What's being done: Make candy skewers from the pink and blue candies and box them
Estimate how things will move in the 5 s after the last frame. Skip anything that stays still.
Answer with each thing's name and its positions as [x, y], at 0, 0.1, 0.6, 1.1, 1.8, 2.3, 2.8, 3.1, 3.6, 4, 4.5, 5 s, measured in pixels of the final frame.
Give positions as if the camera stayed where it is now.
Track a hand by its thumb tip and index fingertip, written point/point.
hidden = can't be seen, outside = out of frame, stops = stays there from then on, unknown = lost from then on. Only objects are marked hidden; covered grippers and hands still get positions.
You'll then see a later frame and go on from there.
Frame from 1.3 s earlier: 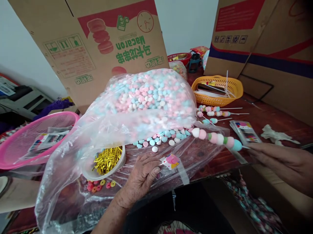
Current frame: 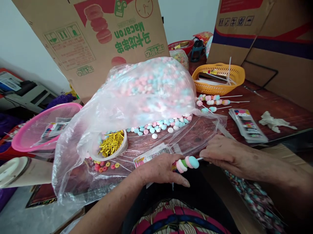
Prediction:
pastel candy skewer: [177, 166] [178, 167] [178, 165] [170, 166] [170, 163] [170, 169] [168, 172] [169, 164] [168, 164] [167, 166] [167, 171] [168, 174]
clear printed candy wrapper: [169, 169] [157, 181] [171, 169] [159, 169] [165, 165] [167, 170] [158, 173] [162, 163] [159, 162] [159, 164] [160, 169] [158, 171]
left hand: [191, 187]/[188, 169] [189, 195]/[192, 166] [190, 182]/[184, 143] [165, 186]/[161, 173] [171, 176]/[162, 165] [181, 186]/[171, 172] [165, 193]/[169, 179] [169, 170]/[165, 164] [165, 162]/[161, 162] [171, 176]/[160, 162] [166, 174]/[162, 169] [171, 182]/[156, 175]
right hand: [207, 159]/[206, 165] [208, 160]/[206, 165] [199, 161]/[200, 168] [199, 160]/[200, 167] [197, 159]/[202, 168] [198, 167]/[199, 175] [201, 166]/[196, 171] [202, 168]/[201, 176] [202, 172]/[204, 183] [202, 174]/[204, 184] [202, 178]/[204, 189] [205, 181]/[207, 193]

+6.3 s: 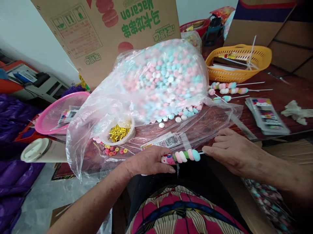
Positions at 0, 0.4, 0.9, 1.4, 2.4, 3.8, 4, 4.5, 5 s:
pastel candy skewer: [178, 157] [175, 157] [177, 158] [174, 156] [170, 163] [149, 168] [142, 163] [115, 176] [115, 172]
clear printed candy wrapper: [165, 160] [164, 160] [171, 161] [172, 156] [170, 163] [149, 168] [142, 163] [115, 178] [115, 174]
left hand: [175, 173]/[174, 166] [177, 172]/[171, 163] [186, 176]/[186, 147] [175, 165]/[172, 157] [179, 153]/[183, 156] [154, 177]/[149, 179] [143, 174]/[143, 172] [114, 162]/[119, 165] [113, 157]/[119, 159]
right hand: [211, 153]/[205, 156] [212, 155]/[198, 155] [202, 154]/[203, 162] [198, 157]/[204, 165] [186, 146]/[175, 141] [155, 169]/[156, 173] [145, 173]/[149, 181] unknown

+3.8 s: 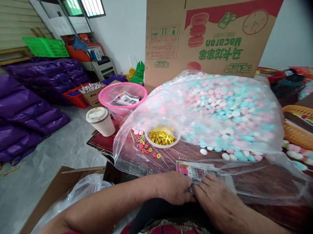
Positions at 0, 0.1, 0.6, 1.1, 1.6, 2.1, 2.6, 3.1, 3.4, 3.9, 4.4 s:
pastel candy skewer: [190, 189] [184, 179] [152, 174] [157, 171] [173, 175] [203, 195] [207, 201] [214, 213] [220, 178] [234, 233] [226, 208]
clear printed candy wrapper: [190, 189] [184, 179] [152, 176] [157, 174] [173, 177] [203, 197] [207, 203] [213, 215] [220, 178] outside [226, 208]
gold twist tie: hidden hidden hidden hidden [182, 164] [197, 167] [207, 175] [222, 189] [235, 177] [233, 195] hidden
left hand: [196, 204]/[188, 202] [183, 192]/[182, 189] [156, 160]/[157, 165] [162, 156]/[161, 160] [180, 159]/[178, 161] [208, 174]/[208, 180] [216, 181]/[213, 186] [231, 194]/[216, 182] [236, 182]/[211, 165] [244, 163]/[248, 185] [239, 158]/[256, 189]
right hand: [199, 195]/[196, 200] [187, 193]/[190, 205] unknown

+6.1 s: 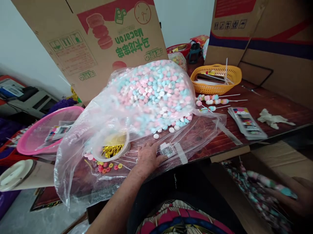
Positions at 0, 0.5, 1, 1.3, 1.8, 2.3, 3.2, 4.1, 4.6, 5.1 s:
stack of printed candy wrappers: [163, 153] [160, 157] [159, 157] [154, 148] [163, 155] [161, 152] [163, 154] [170, 152] stops
clear printed candy wrapper: hidden hidden hidden hidden hidden hidden [166, 152] [161, 146] [170, 147] [175, 144]
left hand: [163, 154]/[160, 145] [161, 160]/[158, 152] [158, 162]/[159, 157] [150, 142]/[148, 141] [161, 152]/[159, 141] [164, 153]/[162, 143] [161, 149]/[164, 147] [160, 144]/[161, 148] [175, 151]/[172, 157] [180, 149]/[177, 155]

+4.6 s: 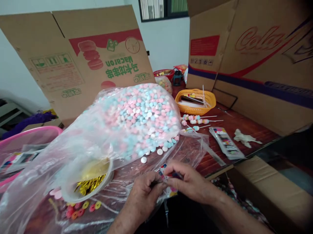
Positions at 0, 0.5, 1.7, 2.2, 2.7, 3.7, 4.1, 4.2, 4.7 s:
pastel candy skewer: hidden hidden [185, 152] [188, 170] [179, 182] [167, 197] [166, 192] [165, 192] [163, 199]
clear printed candy wrapper: [160, 177] [166, 173] [157, 171] [160, 180] [167, 188] [162, 200] [166, 194] [164, 193] [163, 199]
left hand: [166, 181]/[163, 189] [172, 177]/[169, 185] [149, 176]/[153, 182] [156, 181]/[158, 190] [184, 201]/[172, 184] [173, 223]/[171, 193] [182, 208]/[178, 195] [181, 204]/[177, 195] [182, 206]/[177, 198]
right hand: [167, 179]/[167, 181] [174, 162]/[187, 173] [211, 152]/[198, 149] [221, 161]/[204, 161] [203, 175]/[198, 180] [195, 180]/[195, 186] [181, 184]/[177, 186] [181, 182]/[178, 187] [177, 174]/[184, 184]

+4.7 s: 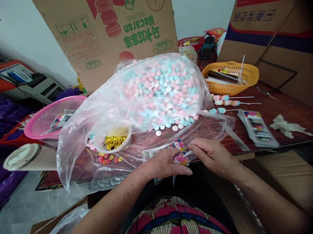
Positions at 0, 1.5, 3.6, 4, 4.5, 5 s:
pastel candy skewer: [174, 162] [156, 190] [101, 190] [116, 179] [154, 179] [156, 178]
clear printed candy wrapper: [174, 162] [155, 192] [101, 193] [116, 181] [153, 181] [156, 180]
gold twist tie: hidden hidden hidden [124, 161] [150, 160] [157, 159]
left hand: [191, 171]/[186, 165] [175, 176]/[173, 184] [100, 171]/[107, 177] [116, 162]/[119, 168] [160, 160]/[160, 165] [159, 161]/[160, 170]
right hand: [191, 145]/[196, 155] [174, 170]/[162, 167] [108, 142]/[108, 146] [128, 159]/[134, 164] [156, 161]/[160, 168] [160, 162]/[162, 165]

